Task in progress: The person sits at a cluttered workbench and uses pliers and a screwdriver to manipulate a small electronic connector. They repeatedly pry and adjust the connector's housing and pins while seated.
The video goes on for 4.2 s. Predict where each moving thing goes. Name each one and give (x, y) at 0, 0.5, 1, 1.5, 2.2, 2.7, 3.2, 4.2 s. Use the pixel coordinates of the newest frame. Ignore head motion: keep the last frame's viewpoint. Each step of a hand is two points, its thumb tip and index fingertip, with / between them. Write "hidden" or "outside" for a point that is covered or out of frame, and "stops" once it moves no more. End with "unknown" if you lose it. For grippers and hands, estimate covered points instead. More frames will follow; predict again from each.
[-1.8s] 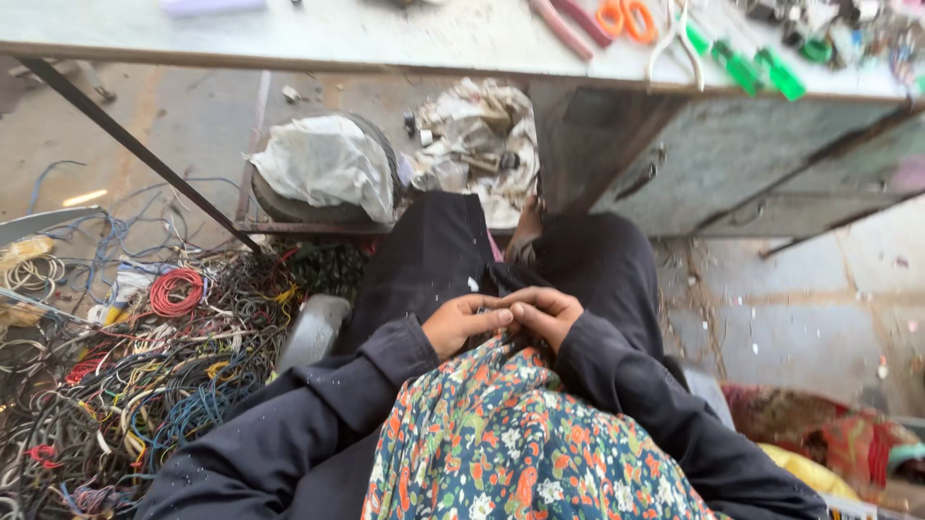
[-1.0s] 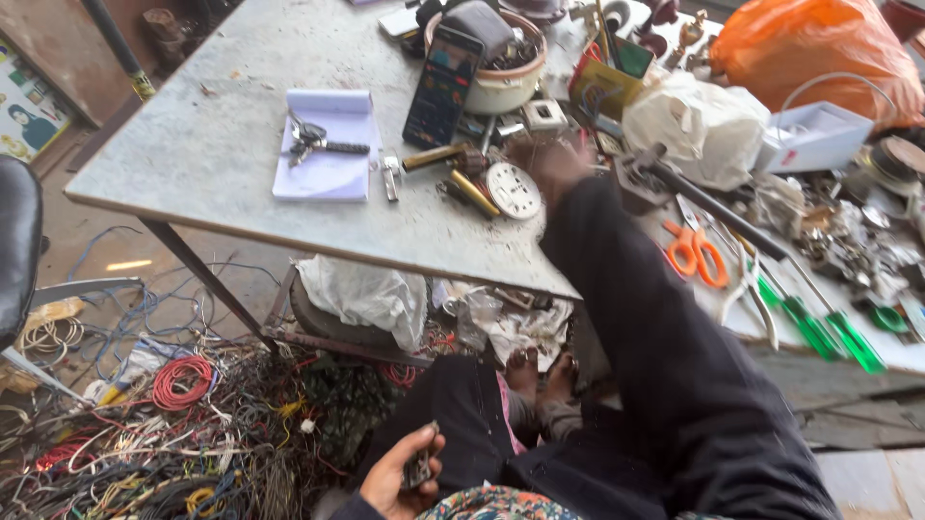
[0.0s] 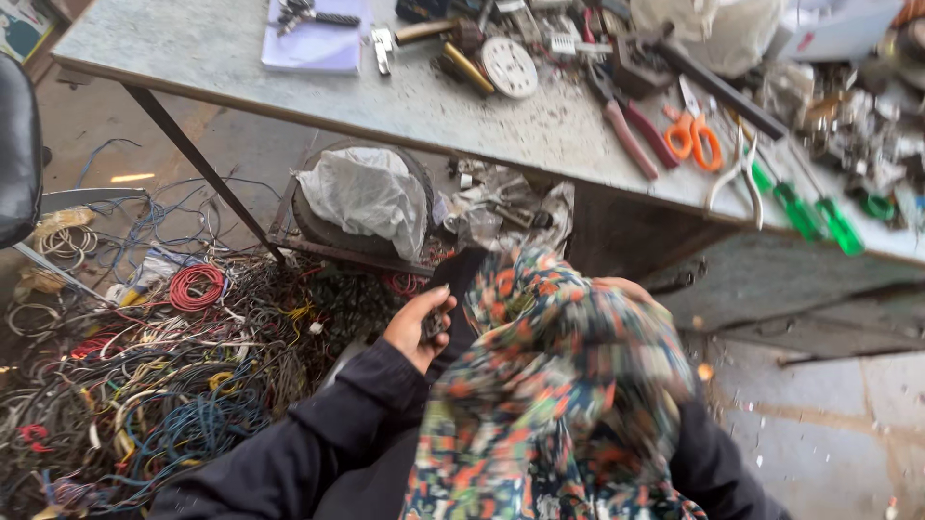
grey switch block with red button: (432, 326) (436, 342) (442, 338) hidden hidden hidden hidden (484, 374)
left hand: (439, 293)/(442, 297) (445, 309)/(451, 305) (455, 307)/(461, 303) (465, 317)/(468, 302) (509, 404)/(512, 382) (506, 403)/(519, 386) (508, 400)/(512, 379) (483, 333)/(507, 344)
right hand: (619, 345)/(597, 316) outside outside (568, 398)/(557, 374) (534, 390)/(534, 386) (538, 387)/(521, 381) (535, 383)/(530, 372) (541, 369)/(533, 363)

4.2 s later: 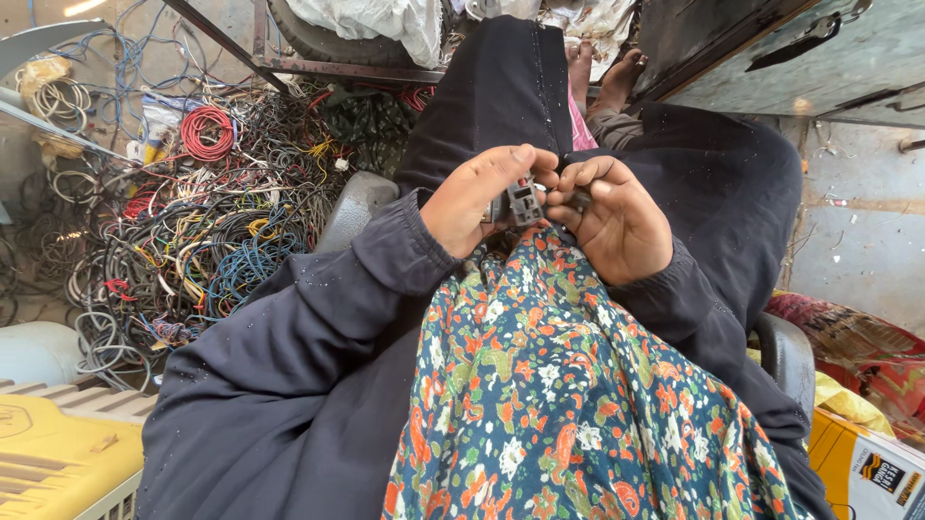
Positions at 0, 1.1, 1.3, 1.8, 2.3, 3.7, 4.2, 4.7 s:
grey switch block with red button: (525, 202) (550, 182) (549, 182) (551, 184) (551, 201) (559, 196) (582, 178) (573, 185)
left hand: (521, 150)/(553, 162) (551, 212)/(571, 149) (547, 204)/(564, 161) (543, 200)/(557, 160) (556, 232)/(546, 202) (546, 218)/(550, 196) (540, 191)/(548, 178) (531, 174)/(546, 162)
right hand: (599, 190)/(588, 183) (575, 202)/(574, 196) (569, 206)/(581, 191) (567, 205)/(573, 178) (570, 213)/(574, 188) (559, 229)/(557, 196) (569, 212)/(564, 182) (560, 217)/(561, 182)

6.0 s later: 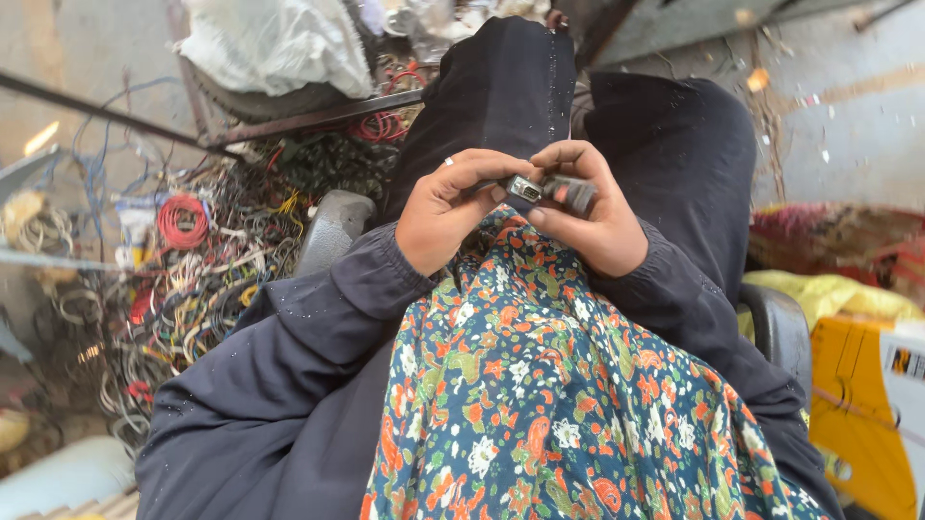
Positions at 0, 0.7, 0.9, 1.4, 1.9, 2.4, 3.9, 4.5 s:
black VGA connector: (520, 188) (623, 217) (629, 195) (593, 168) (578, 167) (573, 176) hidden hidden
grey switch block with red button: (569, 194) (679, 269) (718, 235) (888, 302) hidden hidden hidden hidden
left hand: (498, 195)/(527, 173) (601, 229)/(630, 198) (615, 203)/(637, 179) (582, 170)/(596, 153) (569, 168)/(582, 153) (561, 173)/(582, 161) (887, 397)/(905, 406) (624, 163)/(646, 170)
right hand: (536, 220)/(543, 162) (619, 241)/(651, 211) (653, 224)/(693, 175) (845, 291)/(875, 293) (885, 361)/(898, 343) (902, 346)/(908, 329) (905, 347)/outside (902, 158)/(924, 138)

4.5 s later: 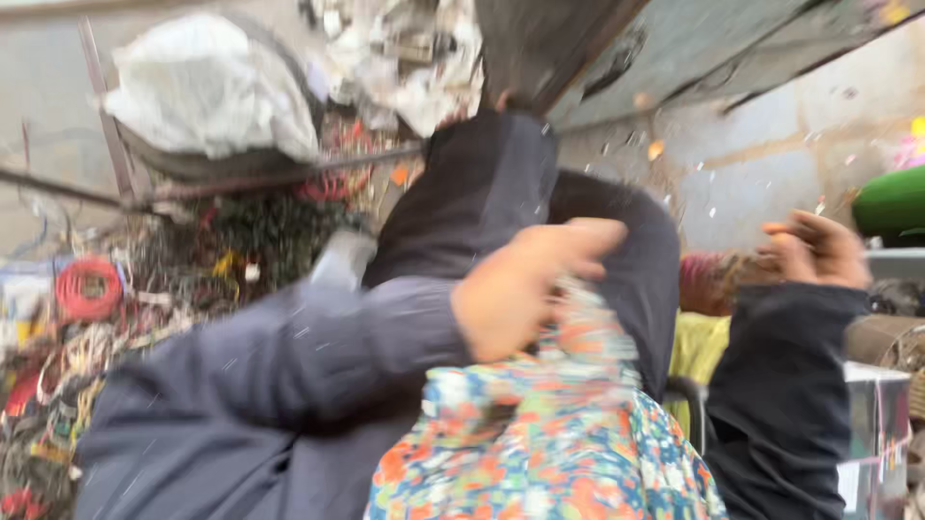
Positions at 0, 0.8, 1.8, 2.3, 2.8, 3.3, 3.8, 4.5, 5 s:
black VGA connector: hidden (388, 262) (496, 311) (520, 422) (504, 288) (508, 285) (509, 291) (514, 304) (507, 301)
silver needle-nose pliers: hidden hidden (558, 329) (562, 420) (584, 350) (581, 342) (573, 342) stops
left hand: (573, 253)/(590, 254) (387, 265)/(389, 247) (467, 268)/(498, 283) (454, 410)/(511, 382) (472, 312)/(497, 265) (473, 299)/(517, 291) (469, 296)/(530, 301) (489, 321)/(523, 308) (500, 320)/(495, 272)
right hand: (786, 236)/(801, 221) outside (530, 372)/(550, 316) (530, 451)/(558, 404) (588, 377)/(542, 344) (581, 366)/(558, 325) (574, 368)/(548, 327) stops

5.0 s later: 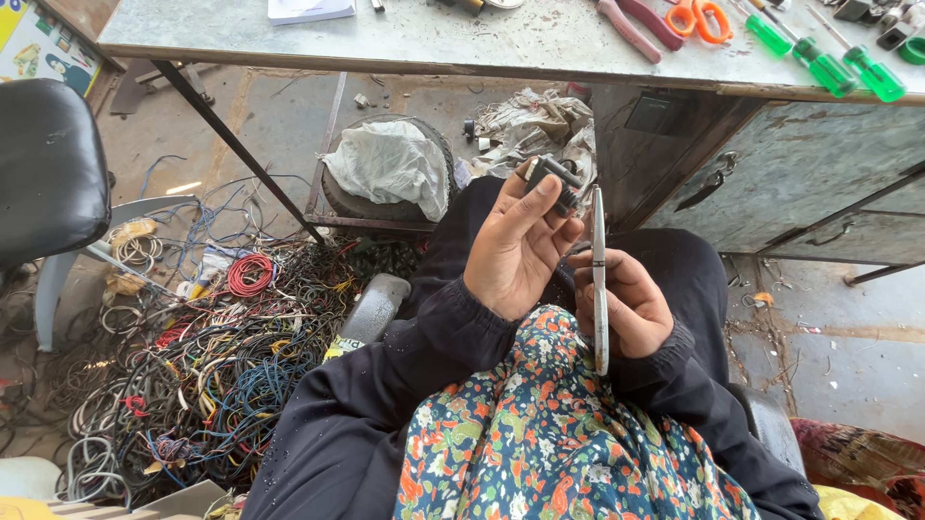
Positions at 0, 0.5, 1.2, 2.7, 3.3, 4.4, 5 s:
black VGA connector: (552, 183) (557, 182) (563, 191) (563, 201) (542, 187) (241, 123) (514, 218)
silver needle-nose pliers: (598, 273) (607, 281) (621, 289) (593, 271) (577, 271) (523, 296) (580, 281)
connector thumbscrew: (561, 170) (569, 180) (579, 196) (583, 211) (561, 205) (488, 246) (566, 232)
left hand: (544, 186)/(549, 168) (551, 196)/(548, 157) (557, 198)/(568, 167) (574, 229)/(578, 182) (542, 204)/(542, 164) (209, 81)/(218, 56) (550, 231)/(556, 220)
right hand: (596, 290)/(580, 257) (602, 294)/(576, 270) (620, 301)/(567, 292) (579, 297)/(574, 270) (564, 301)/(557, 284) (526, 323)/(528, 312) (569, 306)/(567, 279)

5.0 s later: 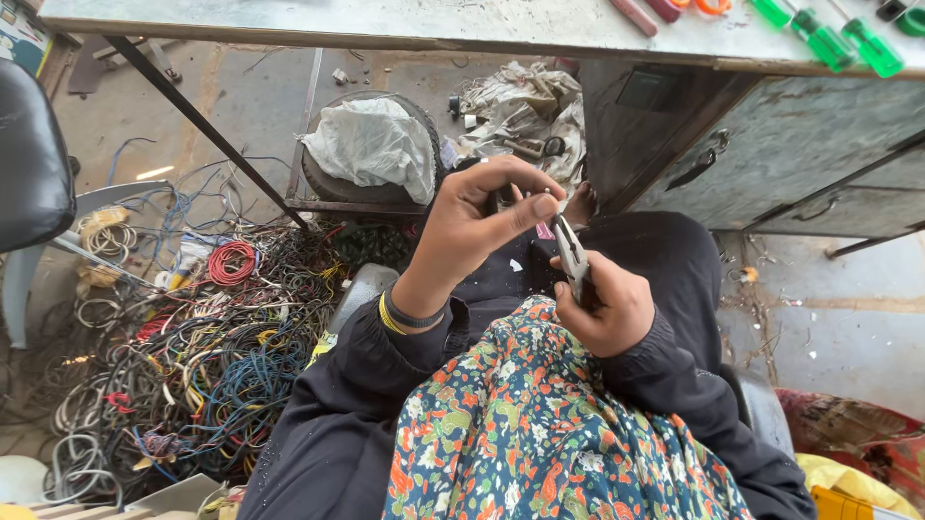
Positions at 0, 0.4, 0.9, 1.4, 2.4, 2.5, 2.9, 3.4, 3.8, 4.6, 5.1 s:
black VGA connector: (503, 196) (482, 183) (517, 206) (534, 217) hidden hidden hidden (542, 262) (617, 246) (639, 346) (627, 347)
silver needle-nose pliers: (572, 260) (563, 271) (667, 217) outside hidden hidden hidden outside outside outside (746, 476)
connector thumbscrew: (558, 209) (539, 193) (606, 208) outside hidden hidden hidden hidden hidden hidden hidden
left hand: (542, 210)/(548, 197) (519, 181)/(529, 168) (586, 209)/(590, 198) (543, 189)/(551, 200) (488, 206)/(496, 208) (488, 204)/(495, 207) (487, 199)/(496, 200) (549, 257)/(560, 252) (611, 254)/(624, 247) (632, 360)/(659, 351) (645, 369)/(676, 365)
right hand: (561, 286)/(559, 259) (569, 300)/(554, 258) (622, 217)/(624, 202) outside outside outside outside (910, 306)/(924, 315) (877, 519)/outside outside (734, 495)/(738, 434)

